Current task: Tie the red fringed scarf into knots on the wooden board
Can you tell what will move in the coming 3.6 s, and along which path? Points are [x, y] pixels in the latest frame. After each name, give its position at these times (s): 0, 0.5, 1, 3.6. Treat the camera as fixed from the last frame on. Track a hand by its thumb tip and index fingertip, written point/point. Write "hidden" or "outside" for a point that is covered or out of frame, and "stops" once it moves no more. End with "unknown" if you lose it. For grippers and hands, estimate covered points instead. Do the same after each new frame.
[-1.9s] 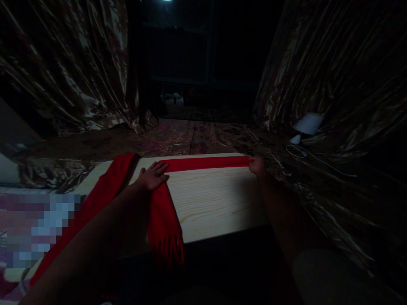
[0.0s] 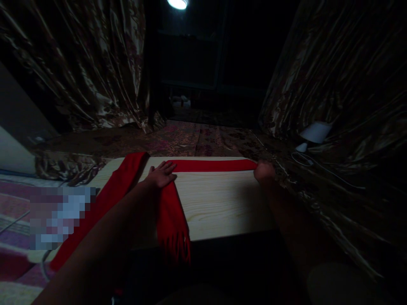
red fringed scarf: [194, 166] [196, 165] [195, 166] [212, 179]
right hand: [260, 168]/[259, 166] [249, 153]/[250, 155] [236, 170]/[233, 164] [214, 193]/[214, 195]

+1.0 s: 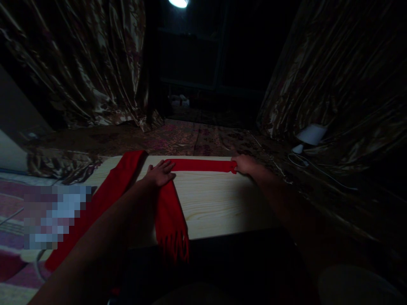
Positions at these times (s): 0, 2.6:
red fringed scarf: [194, 165] [211, 178]
left hand: [175, 173]/[174, 163] [214, 154]/[211, 160]
right hand: [235, 170]/[232, 164] [213, 193]/[212, 194]

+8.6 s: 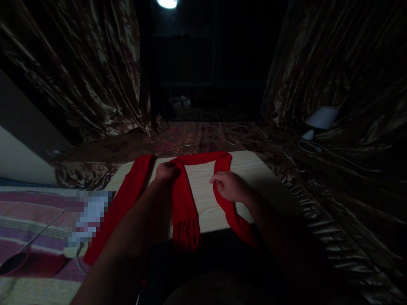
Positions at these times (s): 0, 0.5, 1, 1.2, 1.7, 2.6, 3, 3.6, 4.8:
red fringed scarf: [200, 158] [199, 191] [206, 198] [217, 201] [216, 197] [211, 187] [203, 185] [208, 185] [205, 183]
left hand: [179, 170]/[176, 166] [179, 171]/[177, 166] [191, 181]/[193, 181] [208, 213]/[212, 201] [209, 205]/[211, 199] [208, 179]/[208, 178] [183, 175]/[181, 174] [181, 169]/[180, 169] [204, 186]/[198, 192]
right hand: [218, 189]/[209, 189] [202, 212]/[210, 209] [225, 205]/[234, 209] [231, 228]/[240, 225] [239, 200]/[237, 194] [195, 211]/[193, 194] [210, 184]/[209, 185] [227, 159]/[224, 158] [208, 185]/[215, 187]

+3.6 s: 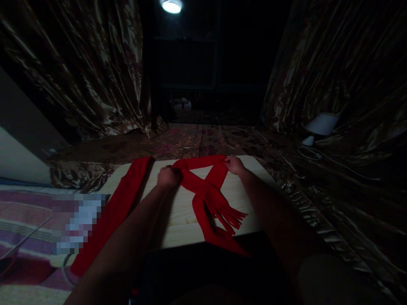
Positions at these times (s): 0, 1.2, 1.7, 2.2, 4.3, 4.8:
left hand: [179, 172]/[178, 172] [202, 192]/[196, 197] unknown
right hand: [226, 163]/[224, 162] [207, 190]/[213, 192] [210, 184]/[209, 185] [211, 181]/[210, 183] [212, 188]/[214, 187] [209, 177]/[210, 172]

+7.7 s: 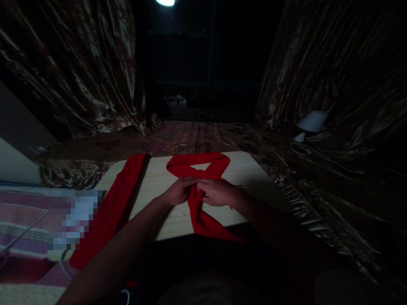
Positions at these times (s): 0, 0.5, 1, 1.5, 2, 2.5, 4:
red fringed scarf: [198, 185] [203, 182] [204, 178] [209, 180] stops
right hand: [203, 198]/[199, 193] [203, 236]/[204, 233] [205, 184]/[207, 169] [227, 178]/[223, 179] [254, 180]/[250, 176] [241, 156]/[240, 156] [223, 172]/[226, 171]

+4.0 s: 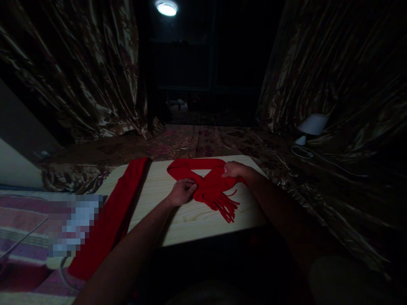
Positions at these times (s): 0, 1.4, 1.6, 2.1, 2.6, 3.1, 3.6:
left hand: [197, 185]/[194, 194] [191, 181]/[192, 186] [192, 181]/[192, 185] [201, 181]/[197, 179] [203, 183]/[203, 180] [208, 190]/[209, 178] unknown
right hand: [224, 176]/[227, 174] [213, 187]/[214, 189] [215, 178]/[212, 173] [209, 174]/[209, 173] [218, 182]/[222, 181] [222, 168]/[221, 162] [226, 164]/[225, 163]

